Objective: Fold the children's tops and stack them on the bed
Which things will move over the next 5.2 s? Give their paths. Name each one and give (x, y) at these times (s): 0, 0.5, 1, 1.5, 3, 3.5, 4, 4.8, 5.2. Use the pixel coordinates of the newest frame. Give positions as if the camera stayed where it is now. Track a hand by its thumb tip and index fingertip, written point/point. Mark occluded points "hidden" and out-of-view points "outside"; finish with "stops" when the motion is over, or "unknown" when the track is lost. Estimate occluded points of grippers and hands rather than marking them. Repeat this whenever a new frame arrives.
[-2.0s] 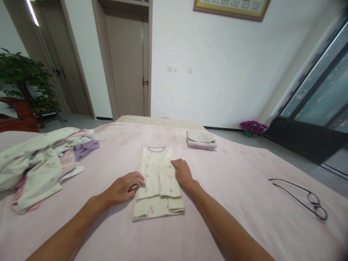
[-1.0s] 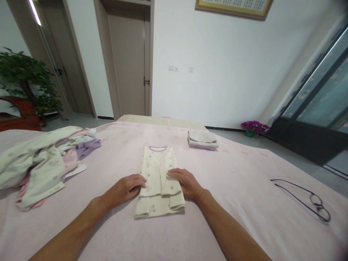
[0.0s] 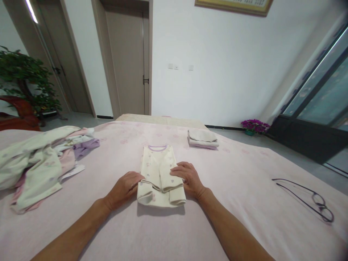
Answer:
cream patterned child's top with purple collar: (160, 178) (158, 164) (157, 164) (157, 163) (159, 175) (160, 163) (157, 165) (159, 166) (160, 161)
left hand: (142, 184)/(146, 184) (142, 165)/(142, 163) (143, 165)/(143, 157) (140, 168)/(145, 159) (142, 180)/(148, 173) (143, 168)/(144, 169) (142, 164)/(140, 158) (144, 166)/(142, 165) (142, 165)/(144, 157)
right hand: (174, 181)/(170, 176) (175, 164)/(175, 158) (177, 166)/(174, 160) (174, 168)/(173, 162) (174, 187)/(168, 171) (177, 165)/(175, 163) (174, 160)/(173, 156) (175, 166)/(174, 166) (177, 160)/(175, 157)

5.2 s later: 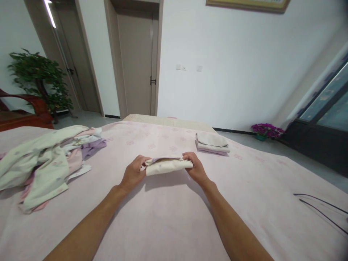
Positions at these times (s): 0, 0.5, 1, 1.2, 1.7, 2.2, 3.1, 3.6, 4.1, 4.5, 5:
cream patterned child's top with purple collar: (167, 166) (168, 175) (169, 175) (168, 175) (168, 176) (164, 174) (204, 141) (213, 137) stops
left hand: (148, 169)/(151, 161) (147, 165)/(147, 166) (152, 170)/(150, 167) (150, 176)/(150, 173) (154, 179)/(158, 179) (154, 183)/(160, 181) (145, 166)/(146, 159) (148, 168)/(149, 161) (149, 169)/(152, 165) (150, 170)/(153, 167) (151, 170)/(154, 172)
right hand: (185, 166)/(183, 162) (192, 166)/(189, 162) (186, 167)/(184, 161) (188, 171)/(185, 164) (186, 176)/(176, 172) (168, 189)/(164, 168) (205, 137)/(205, 137) (219, 136)/(216, 133) unknown

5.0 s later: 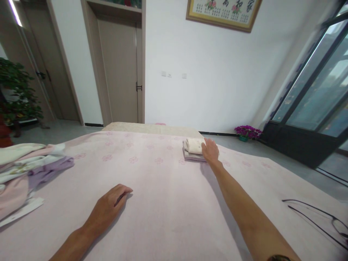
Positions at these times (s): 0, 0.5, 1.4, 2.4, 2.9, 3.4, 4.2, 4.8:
cream long-sleeved child's top with purple collar: (13, 153) (13, 153) (13, 153) outside outside outside (130, 204) (132, 203)
left hand: (128, 194)/(132, 195) (127, 195)/(132, 196) (108, 189)/(116, 181) outside unknown
right hand: (204, 144)/(204, 139) (195, 148)/(196, 146) (165, 184)/(167, 174) (166, 184)/(167, 175) (166, 185)/(166, 176) (166, 185)/(166, 176) (165, 183)/(165, 177) (166, 177)/(167, 179)

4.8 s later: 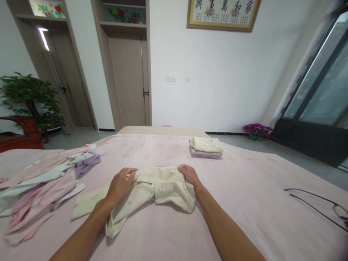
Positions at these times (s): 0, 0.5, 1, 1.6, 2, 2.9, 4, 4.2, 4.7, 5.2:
cream long-sleeved child's top with purple collar: (151, 187) (153, 205) (147, 207) (156, 180) (157, 178) (168, 190) (166, 198) (168, 198) (168, 200) (169, 201)
left hand: (136, 173)/(138, 172) (161, 184)/(161, 180) (153, 174)/(160, 180) (129, 176)/(135, 167) (130, 161)/(129, 164) unknown
right hand: (176, 169)/(177, 171) (161, 172)/(153, 175) (162, 185)/(158, 171) (183, 158)/(185, 159) (190, 166)/(191, 166) (217, 135)/(215, 138) (198, 164)/(201, 167) (205, 169)/(209, 168) (222, 169)/(222, 170) unknown

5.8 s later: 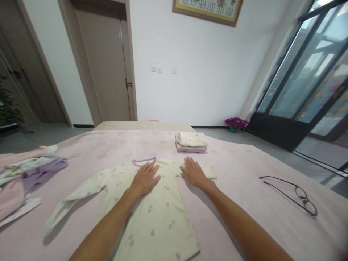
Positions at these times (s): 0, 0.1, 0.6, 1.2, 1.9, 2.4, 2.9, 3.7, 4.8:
cream long-sleeved child's top with purple collar: (151, 204) (151, 204) (151, 204) (151, 204) (144, 208) stops
left hand: (159, 177)/(159, 166) (159, 177)/(159, 166) (159, 177)/(159, 166) (154, 173)/(154, 166) (84, 178)/(86, 176) (84, 199)/(75, 205) (63, 182)/(64, 183) (47, 192)/(52, 185) (95, 185)/(101, 183)
right hand: (183, 169)/(185, 161) (179, 170)/(181, 162) (189, 166)/(190, 160) (156, 167)/(159, 159) stops

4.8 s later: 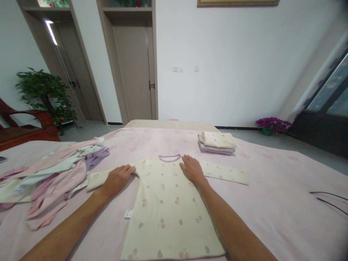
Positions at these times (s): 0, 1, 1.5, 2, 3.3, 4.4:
left hand: (130, 173)/(134, 172) (120, 174)/(122, 173) (103, 172)/(109, 172) (117, 176)/(117, 173) (106, 174)/(107, 167) (158, 185)/(156, 173)
right hand: (181, 163)/(182, 157) (182, 164)/(182, 157) (182, 163)/(182, 157) (181, 164)/(182, 157) (182, 163)/(182, 157) (163, 180)/(168, 169)

